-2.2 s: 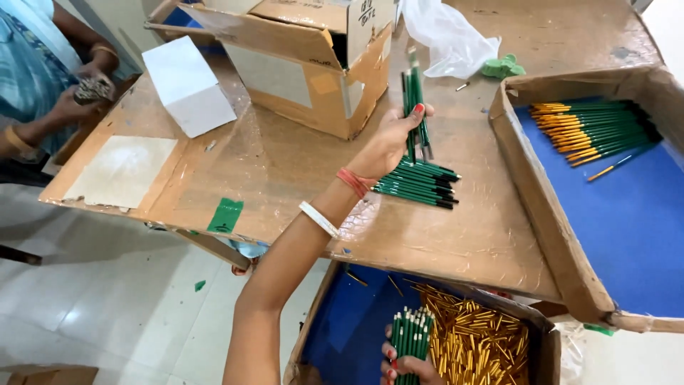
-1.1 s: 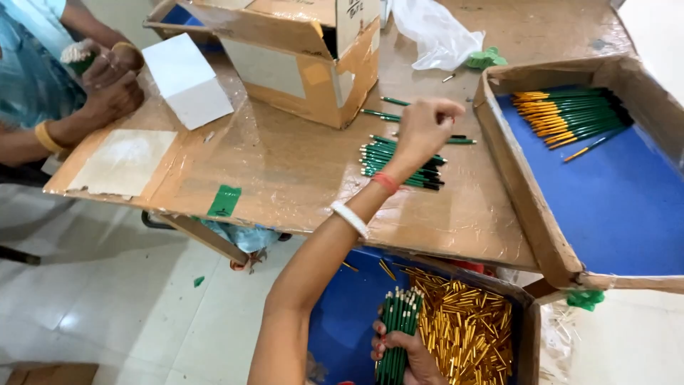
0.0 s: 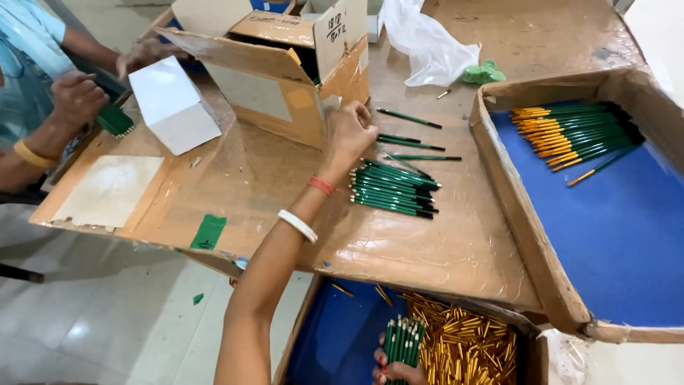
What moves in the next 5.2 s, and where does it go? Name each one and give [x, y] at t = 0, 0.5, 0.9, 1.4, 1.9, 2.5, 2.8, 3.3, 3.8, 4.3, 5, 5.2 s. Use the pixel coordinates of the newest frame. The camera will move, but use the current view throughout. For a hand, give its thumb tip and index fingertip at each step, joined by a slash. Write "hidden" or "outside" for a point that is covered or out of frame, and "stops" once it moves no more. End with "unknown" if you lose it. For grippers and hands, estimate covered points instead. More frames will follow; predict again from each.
large bundle of green brush handles: [403, 349] [403, 347] [404, 345] [407, 346] [407, 346] [398, 355] [396, 354] [398, 356] [391, 350] [401, 347] [348, 213] [341, 210]
small bunch of green brush handles: [411, 140] [409, 142] [408, 155] [407, 156] [407, 156] [414, 165] [392, 154] [392, 154] [392, 154] [397, 154] [389, 146] [389, 146]
left hand: [377, 124]/[370, 121] [425, 141]/[420, 126] [422, 167]/[434, 142] [443, 178]/[442, 177] [442, 106]/[454, 95] [396, 153]/[399, 150] [432, 190]/[427, 190] [457, 154]/[455, 154] [355, 144]/[356, 145] [427, 159]/[419, 145] [287, 203]/[291, 193] [272, 245]/[273, 228]

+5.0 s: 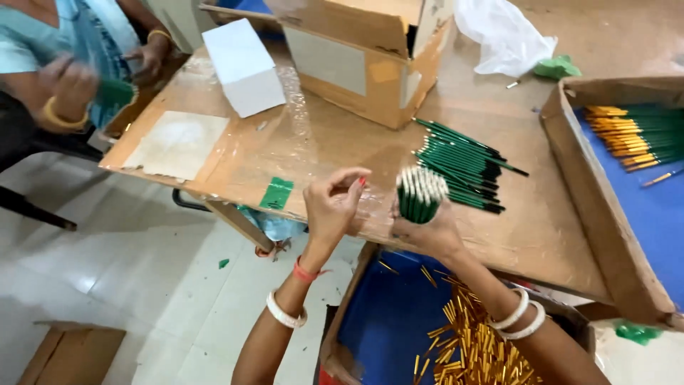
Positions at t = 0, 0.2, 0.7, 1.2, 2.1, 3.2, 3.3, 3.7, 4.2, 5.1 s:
large bundle of green brush handles: [420, 199] [411, 195] [384, 161] [393, 178] [383, 157] [320, 106] [305, 77] [261, 33] [256, 38] [259, 50]
white cardboard box: [244, 67] [244, 67] [244, 67] [244, 67] [244, 67] [233, 51] [235, 53] [201, 48] stops
left hand: [361, 181]/[366, 172] [353, 219]/[362, 203] [398, 175]/[397, 164] [402, 210]/[406, 174] [385, 193]/[372, 165] [276, 71]/[208, 59] [265, 67]/[204, 65] [207, 84]/[203, 98] [207, 85]/[204, 101] [208, 87]/[205, 104]
right hand: [396, 224]/[403, 209] [388, 218]/[392, 205] [417, 170]/[422, 129] [365, 180]/[363, 172] [364, 137]/[353, 130] [298, 89]/[293, 89] [281, 57]/[277, 57] [240, 5]/[240, 7] [238, 17]/[234, 15] [238, 29]/[235, 29]

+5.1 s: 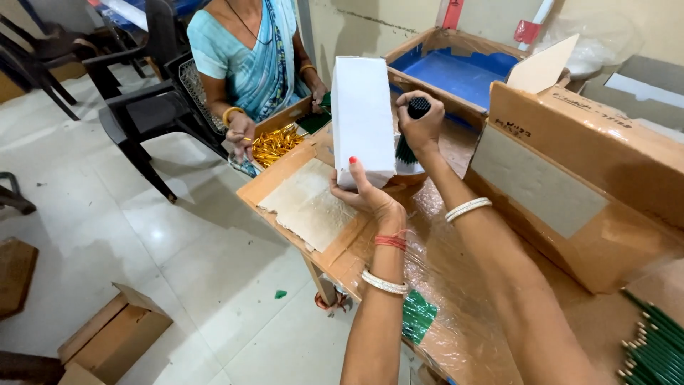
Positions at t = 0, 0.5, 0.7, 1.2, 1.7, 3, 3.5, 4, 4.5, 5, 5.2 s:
large bundle of green brush handles: [413, 130] [409, 127] [409, 133] [411, 129] [434, 75] outside outside outside outside outside outside
white cardboard box: [362, 120] [361, 122] [363, 123] [360, 122] [364, 125] [397, 176] [397, 176] [397, 176] [397, 176] hidden hidden
left hand: [353, 161]/[336, 169] [351, 163]/[335, 170] [353, 163]/[336, 171] [352, 162]/[335, 170] [376, 151]/[338, 162] outside unknown
right hand: [400, 104]/[397, 104] [397, 101]/[393, 101] [396, 108]/[394, 105] [399, 101]/[396, 100] [433, 31]/[427, 36] outside unknown

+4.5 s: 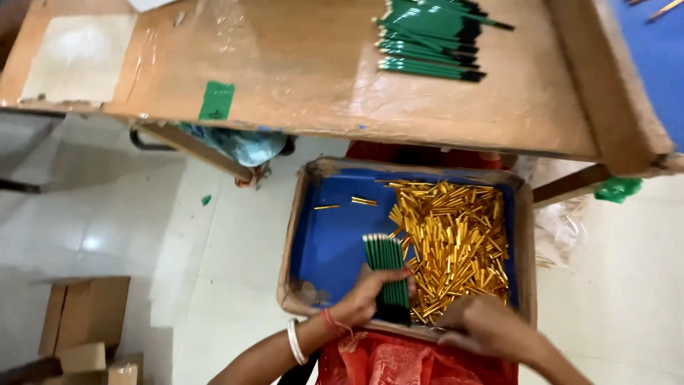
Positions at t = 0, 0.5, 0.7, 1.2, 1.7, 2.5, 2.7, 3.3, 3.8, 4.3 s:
large bundle of green brush handles: [388, 276] [308, 228] [352, 268] [367, 253] [364, 248] [361, 250] [357, 251] [345, 247] [347, 249] [354, 246]
gold brush ferrule: hidden hidden hidden [416, 203] [429, 220] [413, 236] [402, 230] [361, 215] [330, 204] [330, 204]
gold brush ferrule: hidden hidden hidden hidden hidden hidden hidden [396, 210] [391, 223] [389, 225]
left hand: [409, 276]/[407, 267] [324, 225]/[322, 213] [368, 269]/[366, 259] [385, 264]/[383, 257] [382, 256]/[385, 252] [381, 266]/[379, 260] [352, 258]/[357, 241] [363, 257]/[366, 248] [368, 262]/[372, 253] [372, 261]/[366, 247]
right hand: [442, 339]/[441, 327] [349, 207]/[348, 195] [390, 224]/[383, 215] [417, 208]/[418, 199] [434, 210]/[428, 209] [418, 222]/[412, 223] [403, 226]/[402, 223] [401, 208]/[396, 204] [398, 218]/[396, 216] [387, 228]/[387, 226]

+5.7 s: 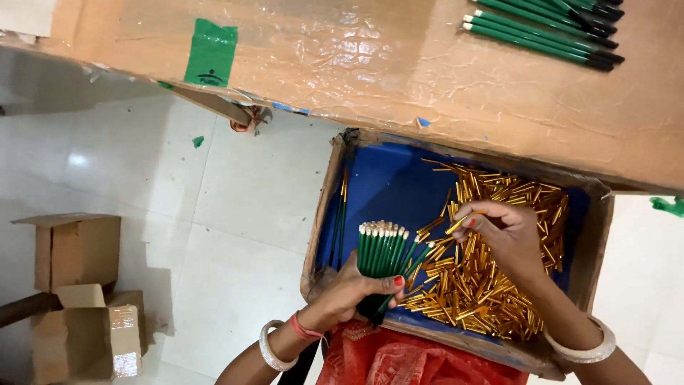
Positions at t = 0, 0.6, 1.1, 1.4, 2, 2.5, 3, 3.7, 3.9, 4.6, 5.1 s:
large bundle of green brush handles: [381, 262] [382, 261] [371, 247] [359, 229] [389, 256] [392, 258] [388, 255] [380, 253] [388, 249] [391, 266] [388, 264]
gold brush ferrule: [460, 224] [444, 241] [415, 216] [402, 205] hidden hidden hidden hidden hidden hidden hidden
gold brush ferrule: hidden hidden hidden hidden [460, 236] [453, 237] [438, 231] hidden hidden hidden hidden
gold brush ferrule: hidden hidden hidden hidden hidden hidden hidden [453, 239] [441, 240] [393, 175] [393, 175]
left hand: [404, 280]/[403, 271] [402, 281]/[404, 272] [362, 255]/[371, 235] [374, 248]/[368, 230] [410, 278]/[402, 258] [412, 278]/[411, 267] [383, 263]/[390, 251] [405, 269]/[405, 258] [403, 271]/[404, 254] [406, 282]/[408, 273] [411, 279]/[409, 273]
right hand: [467, 214]/[459, 214] [458, 230]/[450, 228] [428, 232]/[426, 222] [447, 241]/[437, 223] [462, 242]/[456, 233] [460, 233]/[454, 226] [441, 232]/[434, 228] [457, 225]/[453, 218] [442, 231]/[440, 230] [456, 232]/[445, 213] [463, 219]/[455, 214]

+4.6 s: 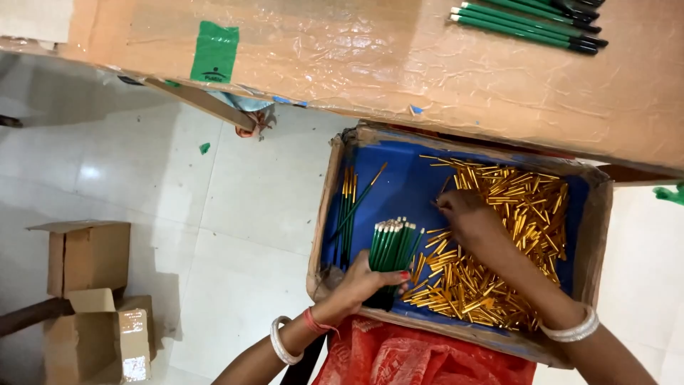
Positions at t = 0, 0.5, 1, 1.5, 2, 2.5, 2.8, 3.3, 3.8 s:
large bundle of green brush handles: [390, 260] [386, 257] [385, 255] [381, 240] [372, 240] [379, 248] [380, 249] [356, 223] [367, 245]
gold brush ferrule: hidden [455, 217] [454, 220] [427, 218] [412, 196] [412, 196] [412, 196] hidden hidden
gold brush ferrule: hidden hidden hidden hidden [464, 213] [457, 219] [452, 220] [405, 191] [393, 168]
gold brush ferrule: hidden hidden hidden hidden hidden [420, 201] [420, 201] [412, 206] [450, 204]
left hand: [405, 275]/[407, 266] [409, 271]/[407, 266] [406, 270]/[407, 266] [369, 248]/[378, 230] [396, 255]/[396, 246] [401, 263]/[403, 259] [403, 264]/[403, 257] [360, 237]/[361, 216] [393, 258]/[392, 253]
right hand: [455, 225]/[443, 206] [459, 211]/[452, 206] [461, 214]/[455, 210] [433, 221]/[427, 206] [452, 222]/[451, 216] [460, 217]/[451, 216] [454, 220]/[446, 220] [426, 213]/[410, 204] [449, 212]/[443, 203]

